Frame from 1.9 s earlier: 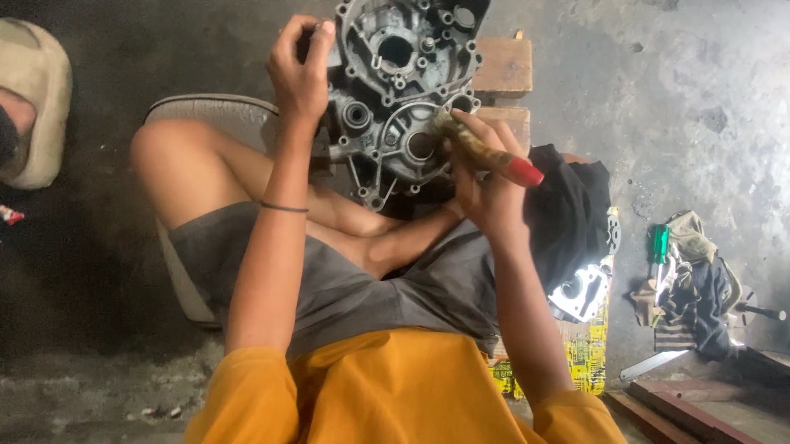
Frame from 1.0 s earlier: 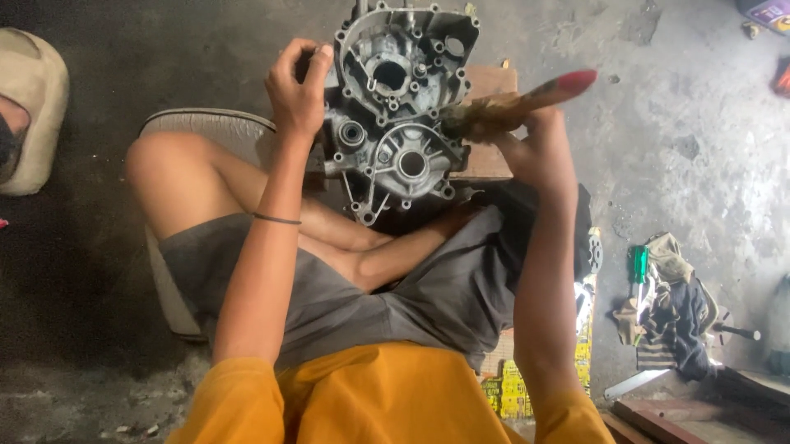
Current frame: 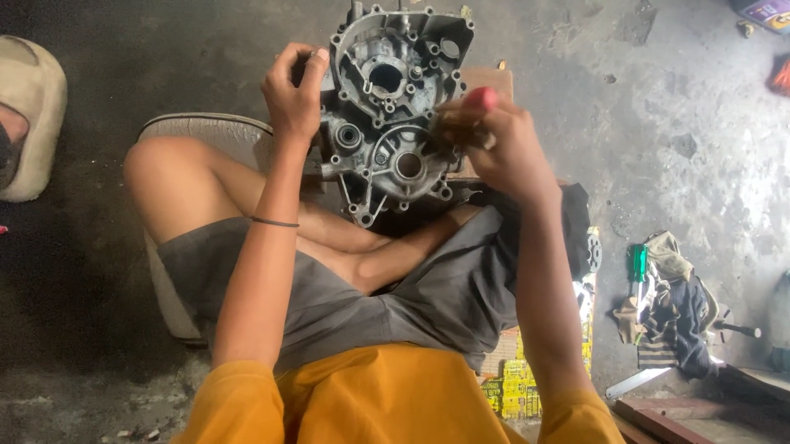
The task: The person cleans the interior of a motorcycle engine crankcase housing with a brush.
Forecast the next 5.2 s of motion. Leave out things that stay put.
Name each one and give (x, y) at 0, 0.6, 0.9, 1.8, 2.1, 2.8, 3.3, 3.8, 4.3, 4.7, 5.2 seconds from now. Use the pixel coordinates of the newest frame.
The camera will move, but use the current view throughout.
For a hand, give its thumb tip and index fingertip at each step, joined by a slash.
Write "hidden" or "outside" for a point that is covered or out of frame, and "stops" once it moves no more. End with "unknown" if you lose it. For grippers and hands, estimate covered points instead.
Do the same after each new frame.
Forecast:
paintbrush with red-tipped wooden handle: (467, 113) (501, 101) (471, 106) (453, 116) (451, 83) (534, 133) (525, 158) (528, 150) (520, 78) (521, 65) (527, 74)
left hand: (320, 55)/(325, 65) (319, 54)/(324, 63) (321, 53)/(326, 65) (319, 55)/(324, 66) (318, 55)/(324, 65) (316, 55)/(320, 63) (318, 52)/(323, 60) (315, 53)/(313, 46) (309, 54)/(321, 68) stops
right hand: (473, 132)/(446, 118) (477, 126)/(472, 116) (461, 118)/(450, 114) (450, 127)/(447, 129) (451, 133)/(452, 123) (477, 138)/(479, 135) (472, 151)/(488, 143) (480, 143)/(488, 145) (480, 98)/(481, 74) (475, 73)/(486, 55) (471, 80)/(483, 65)

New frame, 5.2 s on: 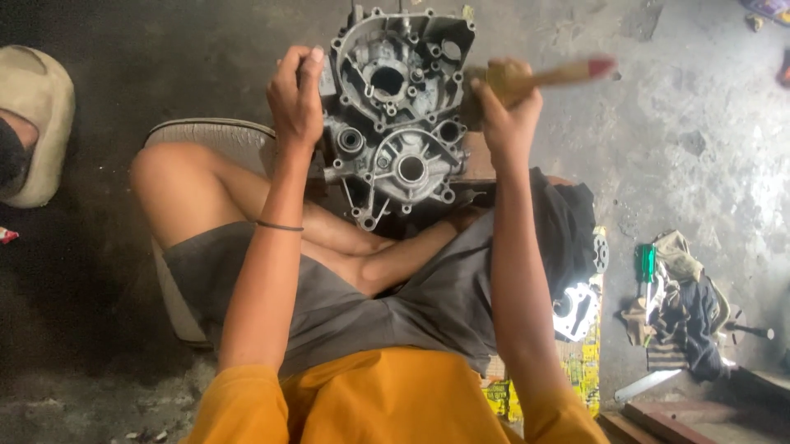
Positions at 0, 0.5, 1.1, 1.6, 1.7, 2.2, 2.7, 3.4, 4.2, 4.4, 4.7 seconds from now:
gray metal engine crankcase: (396, 115) (395, 117) (397, 118) (396, 117) (396, 118) (395, 117) (394, 118) (394, 107) (395, 121) (389, 115) (376, 102)
paintbrush with red-tipped wooden handle: (533, 78) (532, 106) (527, 119) (522, 127) (521, 143) (518, 141) (518, 130) (517, 114) (490, 166) (471, 190) (434, 202)
left hand: (313, 57)/(323, 70) (314, 60)/(321, 71) (318, 61)/(324, 74) (316, 60)/(323, 71) (316, 62)/(323, 73) (316, 63)/(323, 72) (316, 63)/(323, 71) (315, 58)/(320, 69) (355, 54)/(344, 48) (367, 32)/(359, 32) (373, 15)/(363, 18)
right hand: (477, 83)/(489, 69) (480, 97)/(490, 94) (469, 119)/(485, 101) (467, 118)/(486, 102) (470, 135)/(485, 119) (469, 128)/(486, 107) (476, 117)/(493, 97) (473, 94)/(490, 78) (464, 138)/(475, 119) (448, 161)/(462, 144) (420, 173)/(434, 153)

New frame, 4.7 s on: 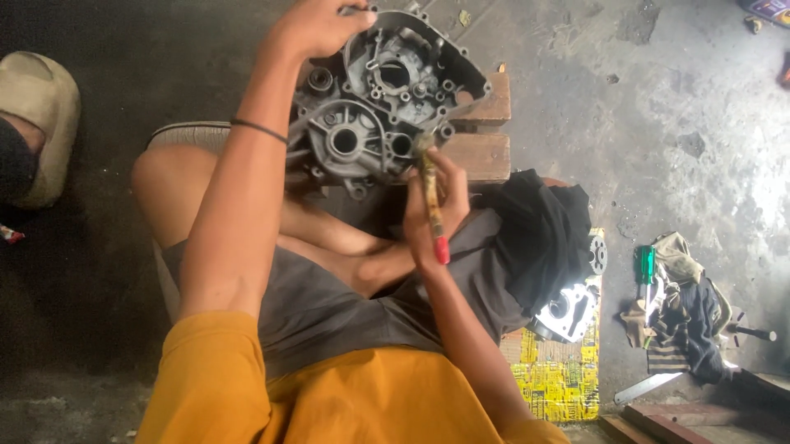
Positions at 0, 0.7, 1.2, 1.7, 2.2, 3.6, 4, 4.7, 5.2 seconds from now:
gray metal engine crankcase: (374, 101) (363, 86) stops
paintbrush with red-tipped wooden handle: (431, 199) (430, 198) (402, 203) (401, 212) (405, 212) (411, 201) (461, 199) (439, 200) (437, 196)
left hand: (370, 15)/(360, 17) (353, 37)/(343, 6) (335, 61)/(327, 34) (335, 63)/(329, 36) (349, 76)/(338, 48) (345, 67)/(340, 49) (365, 61)/(341, 54) (374, 74)/(341, 61) (370, 76)/(340, 60)
right hand: (416, 170)/(430, 151) (405, 178)/(425, 158) (386, 178)/(396, 157) (383, 191)/(392, 169) (390, 183)/(400, 161) (400, 171)/(407, 148) (459, 166)/(473, 150) (430, 169)/(433, 153) (427, 163)/(430, 148)

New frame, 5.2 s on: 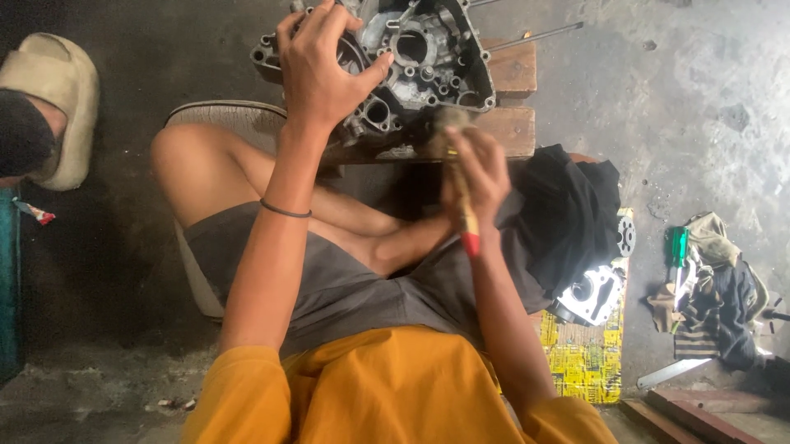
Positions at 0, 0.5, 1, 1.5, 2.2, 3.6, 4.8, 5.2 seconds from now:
paintbrush with red-tipped wooden handle: (460, 183) (527, 175) (493, 175) (491, 176) (496, 182) (481, 175) (465, 183) (463, 177)
left hand: (390, 54)/(357, 37) (374, 50)/(357, 35) (372, 49)/(358, 37) (371, 50)/(356, 34) (370, 51)/(355, 35) (368, 49)/(354, 36) (374, 54)/(357, 33) (381, 58)/(361, 36)
right hand: (450, 148)/(454, 131) (513, 143)/(530, 128) (484, 141)/(501, 123) (487, 143)/(505, 124) (488, 145)/(508, 129) (473, 143)/(493, 127) (462, 161)/(455, 135) (456, 154)/(451, 133)

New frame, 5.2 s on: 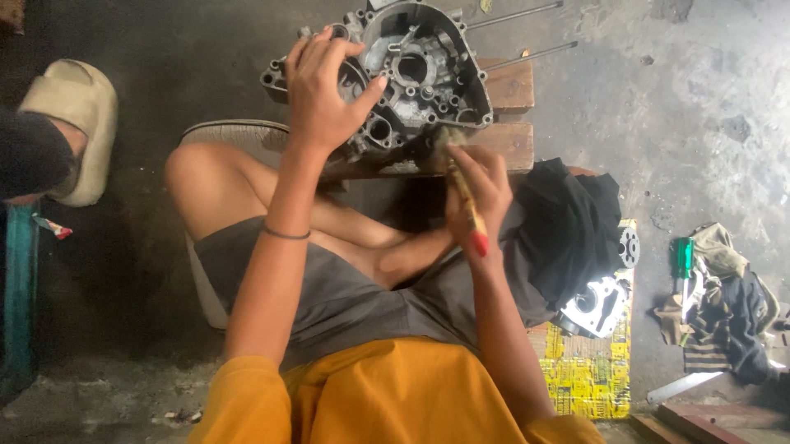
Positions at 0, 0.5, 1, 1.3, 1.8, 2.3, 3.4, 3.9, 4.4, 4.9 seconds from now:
paintbrush with red-tipped wooden handle: (463, 191) (481, 214) (429, 215) (377, 216) (351, 206) (330, 182) (381, 195) (374, 193) (351, 196) (361, 204)
left hand: (382, 79)/(363, 59) (423, 220)/(426, 184) (424, 231)/(426, 181) (398, 217)/(389, 184) (381, 210)/(363, 174) (360, 197)/(356, 158) (377, 181)/(398, 162) (373, 182)/(391, 162) (349, 185)/(369, 165) (365, 193)/(387, 178)
right hand: (455, 168)/(450, 148) (445, 185)/(464, 159) (390, 234)/(417, 171) (492, 113)/(500, 58) (478, 62)/(481, 32) (495, 64)/(498, 43) (492, 83)/(501, 45) (482, 77)/(500, 46) (479, 76)/(500, 46) (485, 80)/(497, 47)

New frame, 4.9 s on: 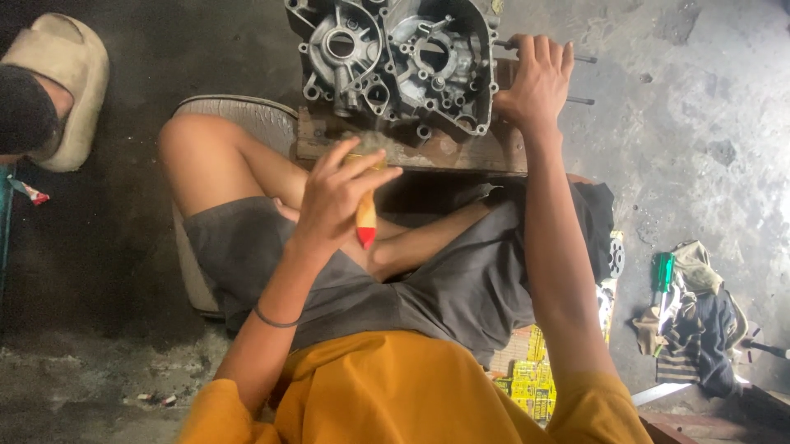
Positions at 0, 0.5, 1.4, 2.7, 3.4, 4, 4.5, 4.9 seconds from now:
paintbrush with red-tipped wooden handle: (367, 191) (371, 186) (375, 183) (387, 183) (363, 176) (336, 169) (315, 162) (313, 167)
left hand: (371, 180)/(395, 167) (383, 170)/(399, 162) (385, 175)/(402, 163) (402, 173)/(418, 158) (371, 168)/(387, 155) (345, 155)/(369, 147) (326, 147)/(342, 137) (329, 151)/(342, 139)
right hand: (498, 79)/(513, 47) (493, 79)/(513, 47) (502, 81)/(513, 46) (495, 77)/(513, 47) (494, 77)/(513, 45) (504, 82)/(513, 48) (500, 83)/(511, 45) (505, 95)/(512, 49)

